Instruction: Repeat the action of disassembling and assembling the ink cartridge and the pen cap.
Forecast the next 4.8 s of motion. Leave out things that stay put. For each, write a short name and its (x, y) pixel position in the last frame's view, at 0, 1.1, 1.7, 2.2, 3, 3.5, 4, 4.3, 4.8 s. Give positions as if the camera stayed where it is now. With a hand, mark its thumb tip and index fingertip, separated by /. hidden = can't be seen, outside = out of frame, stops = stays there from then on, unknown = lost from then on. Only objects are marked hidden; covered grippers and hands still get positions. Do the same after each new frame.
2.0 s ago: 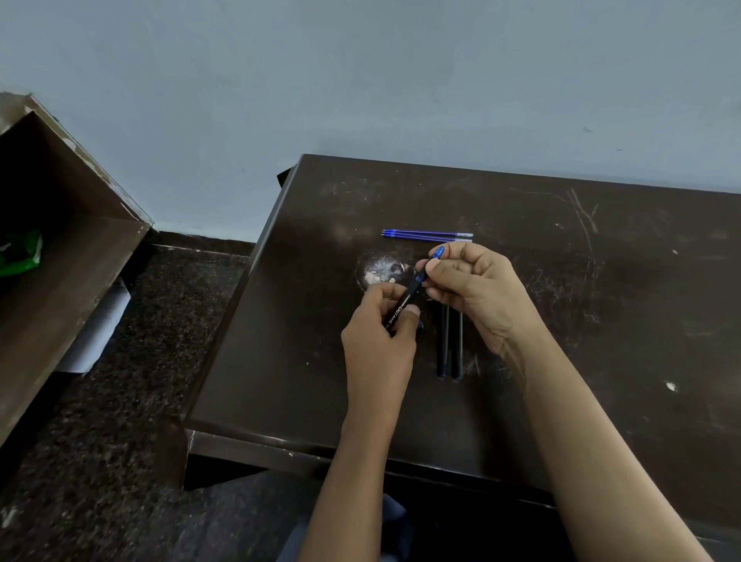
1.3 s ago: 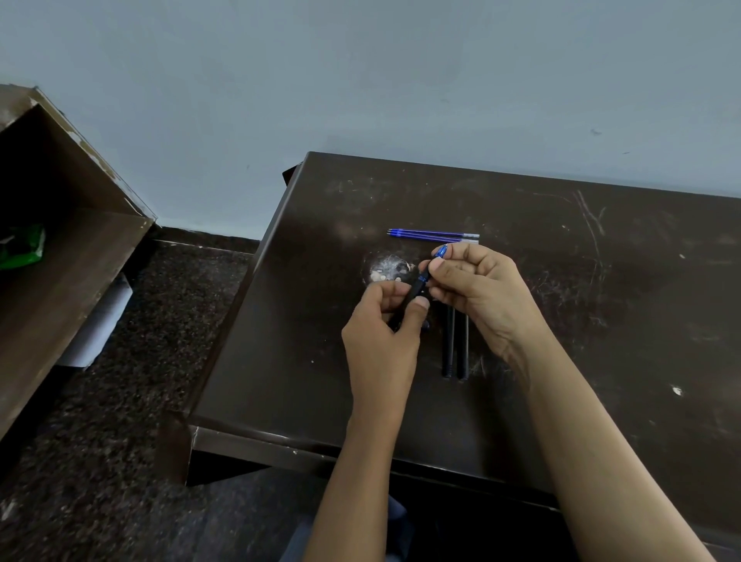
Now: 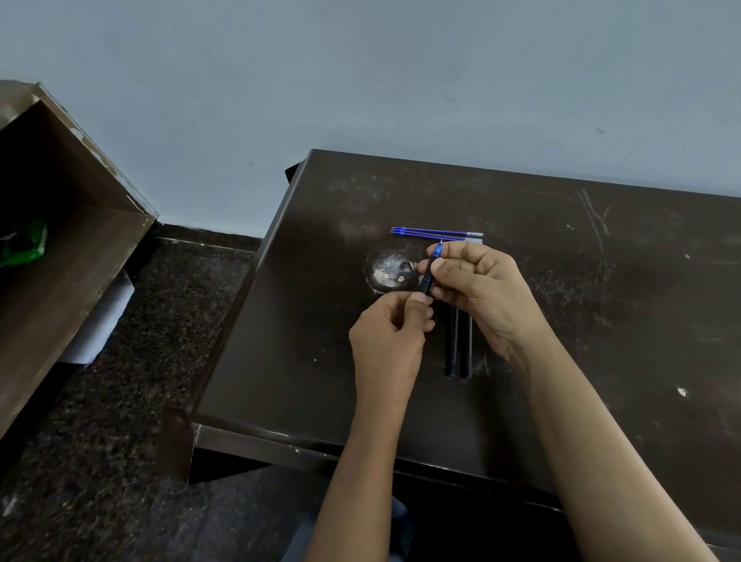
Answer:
black pen with blue tip: (423, 290) (387, 286) (383, 295) (396, 303) (401, 294) (412, 301) (423, 300) (425, 301) (436, 308)
black pen cap with blue clip: hidden (418, 323) (466, 251) (430, 278) (430, 271) (447, 280) (442, 275) (439, 275) (444, 281)
capped black pen: (452, 330) (452, 330) (452, 330) (452, 330) (452, 330) (452, 330) (452, 330) (452, 330) (457, 316)
left hand: (417, 291)/(434, 296) (389, 289)/(404, 288) (370, 298)/(381, 286) (387, 302)/(398, 289) (397, 295)/(406, 284) (406, 301)/(410, 288) (415, 299)/(418, 303) (420, 289)/(413, 292) (440, 299)/(426, 291)
right hand: (434, 265)/(428, 253) (424, 262)/(416, 253) (472, 261)/(463, 243) (446, 280)/(429, 262) (443, 279)/(422, 264) (438, 280)/(434, 279) (483, 285)/(490, 256) (463, 310)/(476, 272) (463, 309)/(473, 275)

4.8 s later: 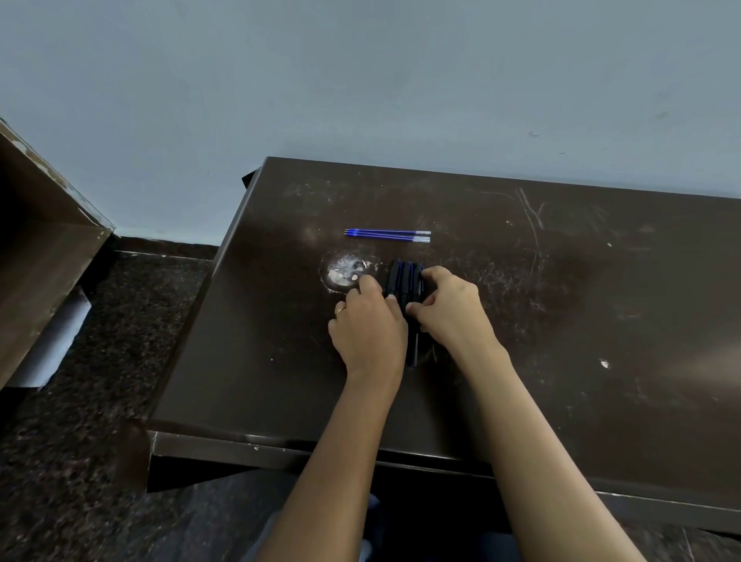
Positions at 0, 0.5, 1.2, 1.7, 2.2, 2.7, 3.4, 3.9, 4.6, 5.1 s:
black pen with blue tip: (388, 304) (385, 300) (357, 296) (355, 281) (354, 295) (353, 309) stops
black pen cap with blue clip: (393, 277) (388, 276) (357, 274) stops
capped black pen: (403, 308) (397, 305) (367, 303) (368, 290) (367, 300) (365, 310) stops
capped black pen: (413, 317) (405, 317) (378, 314) stops
bunch of blue ink refills: (388, 234) (388, 234) (388, 234) (386, 235) (394, 239) (468, 300) (472, 312) stops
left hand: (389, 294)/(377, 287) (383, 296)/(375, 280) (354, 293)/(346, 278) (354, 276)/(345, 267) (377, 271)/(376, 259) (448, 321)/(449, 281) (489, 365)/(468, 288) (487, 357)/(469, 286) (487, 354)/(474, 284) (488, 351)/(478, 292)
right hand: (412, 302)/(420, 271) (400, 300)/(412, 267) (371, 296)/(383, 263) (412, 236)/(406, 219) (414, 238)/(396, 235) (478, 305)/(476, 297) (489, 308)/(478, 300) (491, 304)/(478, 300) stops

